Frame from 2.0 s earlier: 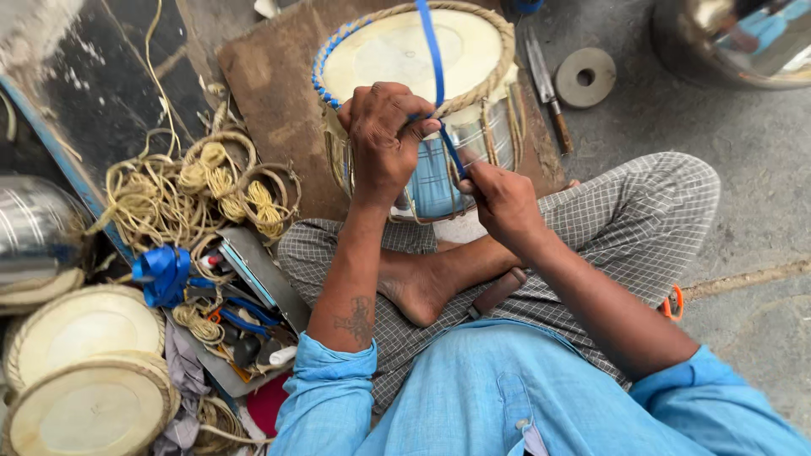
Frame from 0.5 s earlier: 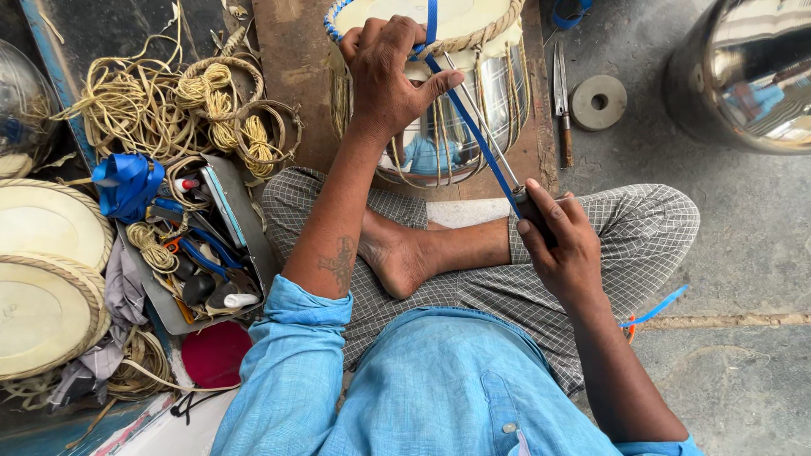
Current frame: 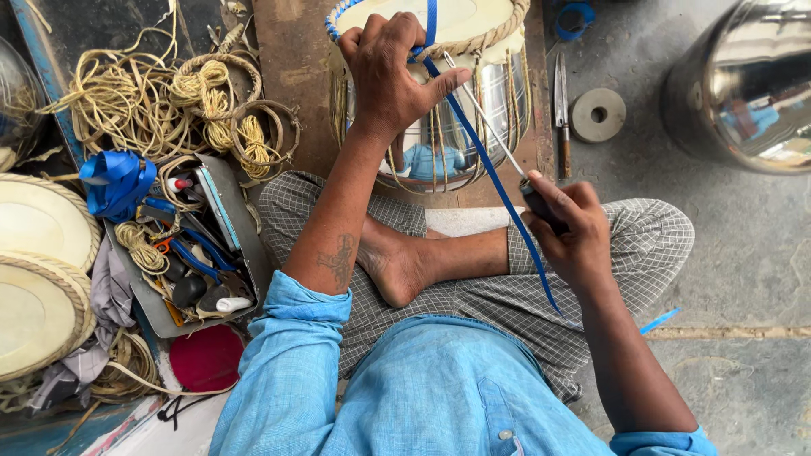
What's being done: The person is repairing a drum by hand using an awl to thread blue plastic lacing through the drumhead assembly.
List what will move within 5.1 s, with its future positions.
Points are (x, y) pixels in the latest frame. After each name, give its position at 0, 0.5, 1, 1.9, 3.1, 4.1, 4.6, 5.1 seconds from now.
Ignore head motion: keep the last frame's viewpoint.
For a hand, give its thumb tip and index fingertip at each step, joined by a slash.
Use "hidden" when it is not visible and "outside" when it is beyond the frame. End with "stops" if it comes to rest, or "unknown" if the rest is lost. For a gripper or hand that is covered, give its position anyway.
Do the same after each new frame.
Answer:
steel drum with cream drumhead: (437, 66) (429, 63) (427, 88) (431, 107) (436, 96) stops
wooden-handled awl: (521, 179) (491, 171) (477, 218) stops
blue plastic lacing strip: (475, 142) (466, 133) (463, 172) (580, 182) (427, 126) (433, 142) (431, 143) (447, 155)
left hand: (474, 79)/(419, 50) (460, 63)/(427, 50) (459, 126)/(459, 118) (454, 123)/(444, 119) (459, 143)/(470, 116) (429, 122)/(427, 119) (425, 128)/(423, 119) (449, 140)/(438, 140)
right hand: (528, 212)/(534, 174) (488, 209)/(492, 165) (500, 233)/(495, 205) (650, 264)/(646, 258) (464, 148)/(470, 145) (485, 155)/(489, 159) (497, 193)/(499, 197) (468, 232)/(474, 203)

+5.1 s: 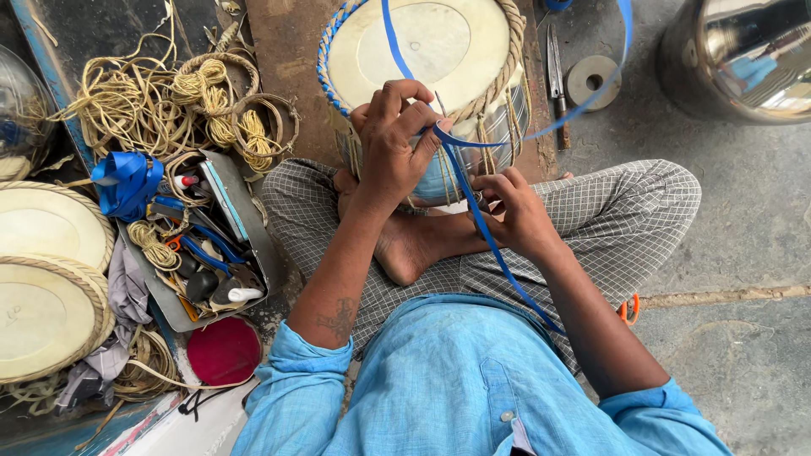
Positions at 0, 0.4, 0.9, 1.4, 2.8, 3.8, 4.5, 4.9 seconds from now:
steel drum with cream drumhead: (428, 79) (438, 55) (425, 69) (439, 87) (448, 90) (456, 88) (463, 82) (466, 80)
wooden-handled awl: (479, 203) (493, 171) (476, 219) (459, 266) stops
blue plastic lacing strip: (447, 139) (438, 85) (448, 139) (493, 181) (520, 235) (507, 227) (492, 222) (527, 211)
left hand: (449, 124)/(438, 125) (439, 56)/(424, 50) (440, 98)/(424, 92) (484, 159)/(482, 149) (479, 179)/(483, 166) (483, 190)/(478, 165) (461, 176)/(456, 162) (459, 171)/(459, 160)
right hand: (472, 216)/(477, 187) (493, 202)/(500, 185) (470, 298)/(455, 289) (485, 172)/(499, 165) (555, 291)/(563, 291) (501, 196)/(507, 198) (494, 198)/(500, 188) (465, 209)/(470, 207)

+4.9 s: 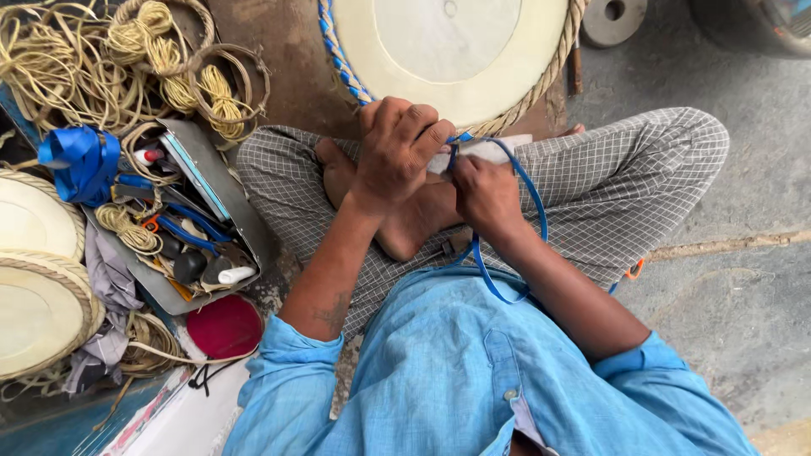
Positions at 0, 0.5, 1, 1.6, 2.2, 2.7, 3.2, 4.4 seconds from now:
steel drum with cream drumhead: (449, 32) (445, 51) (444, 60) (442, 45) (409, 45) (422, 49) (451, 51) (451, 51)
wooden-handled awl: (452, 246) (510, 236) (633, 215) outside (483, 30) (444, 56) (435, 68) (435, 68)
blue plastic lacing strip: (522, 177) (491, 221) (491, 221) (491, 221) (491, 221) (491, 221) (457, 222) (441, 249)
left hand: (444, 147)/(444, 135) (432, 136)/(441, 132) (439, 168)/(425, 143) (431, 133)/(426, 93) (429, 111)/(421, 89) (428, 116)/(425, 105) (437, 218)/(442, 218) (428, 275)/(439, 277)
right hand: (454, 181)/(460, 178) (490, 249)/(478, 235) (713, 217)/(674, 179) outside outside outside (454, 240)/(459, 240) (502, 241)/(503, 228)

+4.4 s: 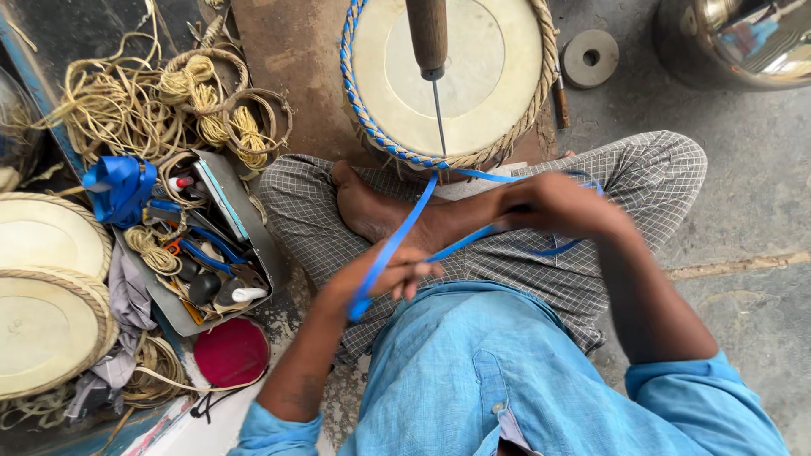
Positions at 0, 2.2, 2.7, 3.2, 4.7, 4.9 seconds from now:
steel drum with cream drumhead: (449, 63) (457, 41) (447, 49) (434, 59) stops
wooden-handled awl: (432, 71) (359, 32) outside (589, 223) (501, 235) (501, 235)
blue plastic lacing strip: (437, 253) (431, 205) (411, 222) (388, 242) (430, 217) (434, 200)
left hand: (426, 272)/(437, 277) outside unknown
right hand: (496, 231)/(496, 221) (330, 48)/(343, 16) outside (540, 238)/(532, 207) (440, 227)/(448, 198) (453, 146)/(458, 129)

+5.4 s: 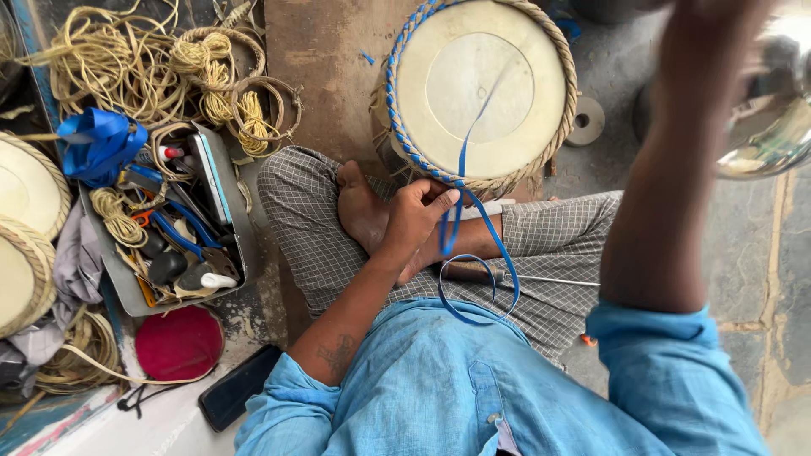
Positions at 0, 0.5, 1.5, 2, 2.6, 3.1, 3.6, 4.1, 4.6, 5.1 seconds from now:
steel drum with cream drumhead: (478, 95) (477, 86) (481, 93) (486, 98) (488, 96) (477, 69) (468, 37) (451, 6) (506, 61) (500, 82)
wooden-handled awl: (504, 275) (504, 275) (504, 275) (504, 275) (500, 280) (645, 119) (556, 67) (474, 41) (484, 102) (484, 102)
blue plastic lacing strip: (454, 209) (506, 136) (513, 208) (537, 147) (496, 182) (496, 182) (496, 182) (496, 182) (496, 182) (427, 262)
left hand: (458, 192)/(454, 194) (458, 189)/(449, 193) (470, 195)/(453, 171) (452, 202)/(448, 176) (469, 199)/(458, 171) (469, 161)/(462, 155) (468, 148)/(458, 143) (460, 140)/(454, 132) (449, 175)/(443, 152) (451, 196)/(443, 177)
right hand: (681, 4)/(663, 3) (640, 30)/(609, 39) (472, 187)/(469, 173) (559, 125)/(564, 143) (461, 286)/(462, 262) (775, 111)/(711, 80) (673, 16)/(620, 17) outside (544, 132)/(544, 135) (416, 233)/(416, 244)

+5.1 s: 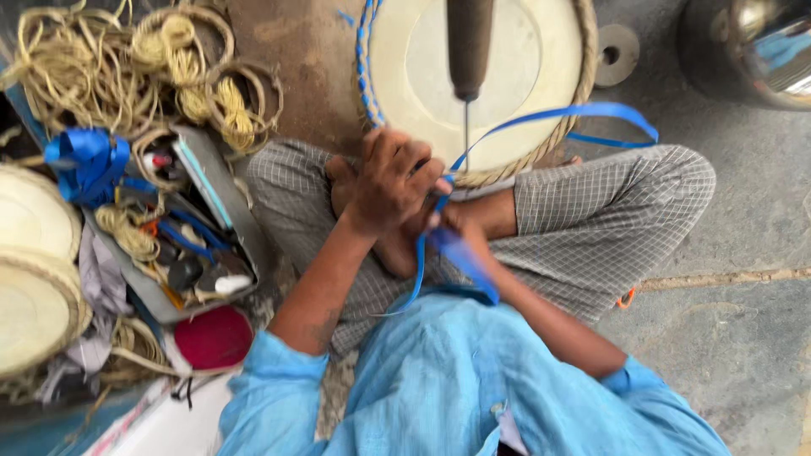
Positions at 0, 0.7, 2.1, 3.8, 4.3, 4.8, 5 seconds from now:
steel drum with cream drumhead: (475, 70) (483, 86) (483, 86) (491, 57) (487, 66) (482, 77) (482, 77)
wooden-handled awl: (466, 92) (466, 92) (466, 92) (460, 51) (627, 28) (551, 266) (544, 252)
blue plastic lacing strip: (444, 238) (445, 222) (415, 241) (431, 231) (426, 236) (420, 243) (426, 236)
left hand: (449, 184)/(438, 165) (440, 205)/(435, 217) (461, 252)/(470, 253) outside unknown
right hand: (425, 215)/(427, 226) (471, 229)/(466, 236) (489, 235)/(494, 228) (396, 135)/(383, 94) (456, 51)/(453, 0) (496, 260)/(495, 235) (416, 251)/(400, 252)

